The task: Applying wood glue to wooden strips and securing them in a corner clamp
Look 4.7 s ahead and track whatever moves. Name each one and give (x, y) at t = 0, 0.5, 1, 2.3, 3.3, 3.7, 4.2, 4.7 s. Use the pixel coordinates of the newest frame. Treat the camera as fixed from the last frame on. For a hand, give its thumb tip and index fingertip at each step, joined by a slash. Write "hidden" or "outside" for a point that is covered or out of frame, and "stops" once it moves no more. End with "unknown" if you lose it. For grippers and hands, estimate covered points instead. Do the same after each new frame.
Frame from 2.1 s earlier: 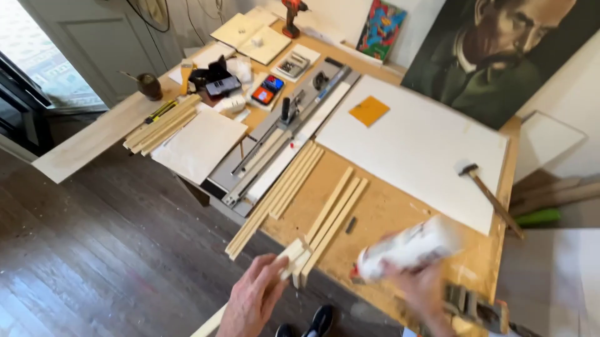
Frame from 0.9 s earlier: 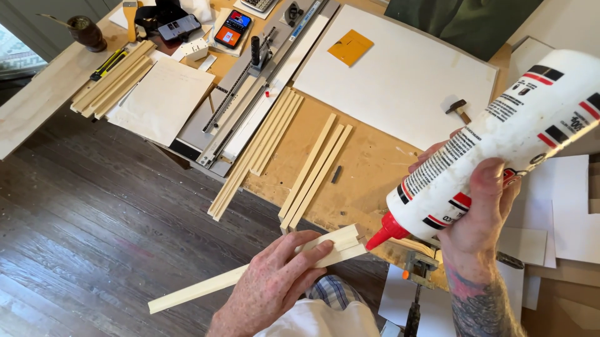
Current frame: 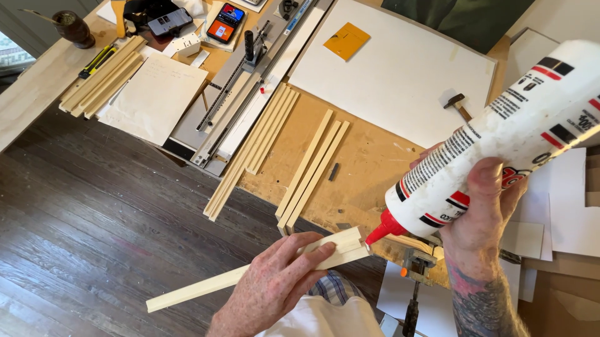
white glue bottle with red nozzle: (492, 140) (489, 125) (411, 99) (371, 110) stops
long wooden strip: (255, 274) (262, 268) (291, 240) (263, 250) (252, 287) (251, 287) (248, 281) (240, 277)
short wooden strip: (321, 246) (325, 240) (304, 223) (305, 232) (304, 269) (303, 266) (304, 262) (306, 249)
left hand: (324, 271)/(329, 247) (327, 266)/(334, 242) (304, 246)/(310, 223) (306, 258)/(315, 232) (298, 300)/(313, 269) (297, 298)/(312, 268) (299, 293)/(313, 262) (308, 280)/(313, 252)
right hand: (480, 164)/(480, 132) (480, 147)/(474, 121) (396, 109)/(401, 86) (369, 219)/(348, 204) (374, 258)/(353, 245) (382, 260)/(358, 250) (389, 290)/(360, 275) (385, 261)/(370, 251)

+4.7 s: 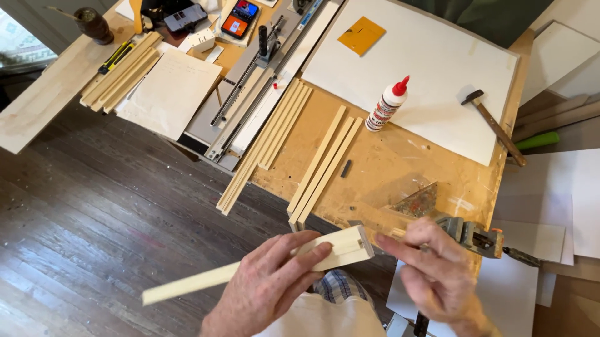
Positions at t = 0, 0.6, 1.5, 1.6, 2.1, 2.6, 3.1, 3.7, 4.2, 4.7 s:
long wooden strip: (255, 271) (247, 278) (270, 282) (271, 281) (268, 280) (270, 277) (289, 285) (373, 274) (514, 279) (533, 196)
short wooden strip: (321, 245) (319, 244) (322, 256) (322, 254) (318, 251) (319, 246) (334, 248) (409, 268) (483, 311) (433, 236)
left hand: (322, 277)/(328, 249) (319, 272)/(323, 246) (320, 290)/(328, 257) (317, 291)/(325, 259) (314, 291)/(319, 257) (317, 285)/(321, 253) (335, 290)/(344, 258) (423, 300)/(447, 280) outside (455, 237)/(467, 235)
right hand: (401, 260)/(387, 250) (374, 271)/(363, 252) (405, 266)/(384, 252) (403, 275)/(382, 258) (422, 287)/(379, 243) (421, 317)/(394, 244) outside/(419, 263) (549, 293)/(521, 238) (507, 299)/(487, 242) (519, 209)/(533, 183)

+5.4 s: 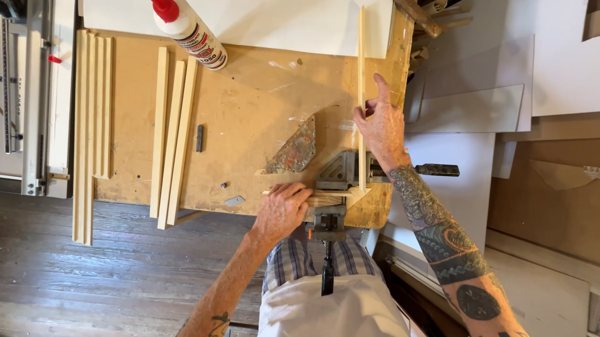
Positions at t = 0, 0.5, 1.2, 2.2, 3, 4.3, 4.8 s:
paint-stained triangular block: (296, 150) (296, 150) (309, 141) (338, 165) stops
metal corner clamp with black handles: (339, 184) (339, 184) (339, 184) (339, 184) (339, 184) (352, 186) (350, 187)
left hand: (301, 199)/(312, 194) (307, 202)/(312, 195) (295, 148)/(299, 131) (325, 170)/(329, 155) (289, 206)/(291, 195) (338, 212)/(347, 203) (342, 209)/(343, 204)
right hand: (360, 112)/(376, 78) (361, 108)/(378, 77) (361, 124)/(382, 99) (362, 121)/(376, 102) (392, 182)/(400, 169) (314, 279)/(332, 266) (328, 271)/(323, 270)

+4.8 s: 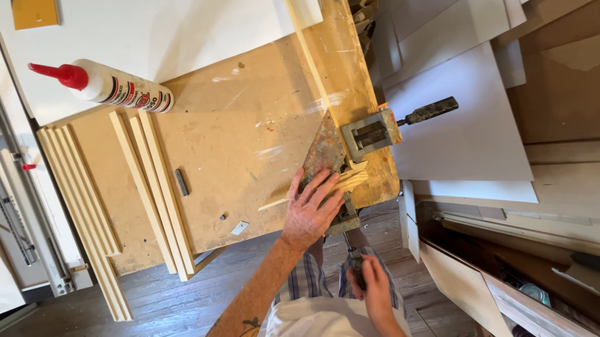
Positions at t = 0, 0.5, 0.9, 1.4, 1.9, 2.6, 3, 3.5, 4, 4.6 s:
metal corner clamp with black handles: (354, 166) (353, 168) (352, 169) (353, 168) (359, 161) (359, 161) (359, 161) (359, 161) (360, 156) (362, 156)
left hand: (342, 196)/(340, 191) (342, 195)/(339, 191) (342, 196)/(340, 193) (343, 196)/(341, 193) (344, 197)/(346, 176) (345, 192)/(354, 166) (349, 190)/(357, 167) stops
right hand: (362, 262)/(358, 262) (362, 265)/(353, 269) (349, 274)/(357, 268) (361, 262)/(341, 270) (341, 115)/(346, 102) (322, 87)/(322, 67) (324, 88)/(323, 69) (434, 117)/(429, 93) (428, 96)/(451, 121) (427, 100)/(435, 125)

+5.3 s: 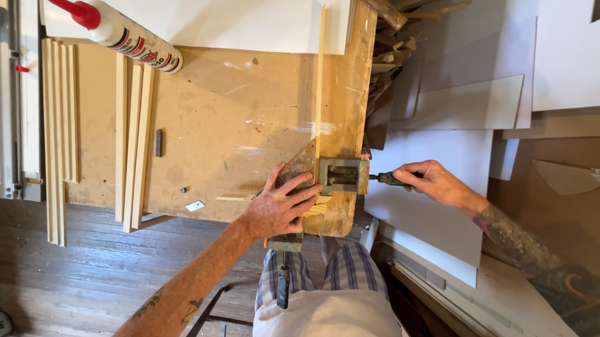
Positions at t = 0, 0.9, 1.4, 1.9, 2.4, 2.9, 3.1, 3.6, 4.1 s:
short wooden strip: (264, 198) (264, 198) (264, 198) (264, 198) (264, 198) (271, 207) stops
left hand: (299, 215)/(315, 198) (299, 218)/(311, 200) (303, 217)/(310, 200) (302, 217)/(309, 197) (285, 207)/(299, 187) (237, 206)/(243, 200) (240, 206)/(246, 200) (243, 206)/(248, 198) (245, 205)/(250, 197)
right hand: (396, 176)/(396, 185) (376, 184)/(390, 187) (303, 269)/(281, 271) (285, 279)/(292, 279) (264, 234)/(308, 215) (272, 228)/(307, 214) (273, 227)/(304, 214) stops

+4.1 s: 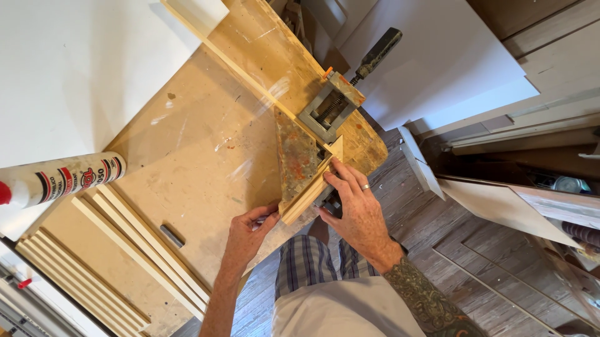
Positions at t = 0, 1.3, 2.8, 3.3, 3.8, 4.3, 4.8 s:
short wooden strip: (302, 191) (276, 181) (377, 174) (373, 178) (374, 177) (375, 183) (338, 185)
left hand: (280, 214)/(277, 205) (281, 217)/(279, 203) (332, 150)/(335, 141) (331, 151)/(329, 148) (331, 150)/(326, 148) (258, 201)/(257, 195) (272, 223)/(272, 213)
right hand: (319, 206)/(327, 174) (317, 207)/(324, 175) (332, 199)/(333, 171) (329, 201)/(331, 172) (330, 200)/(331, 173) (326, 208)/(336, 170) (327, 206)/(335, 171)

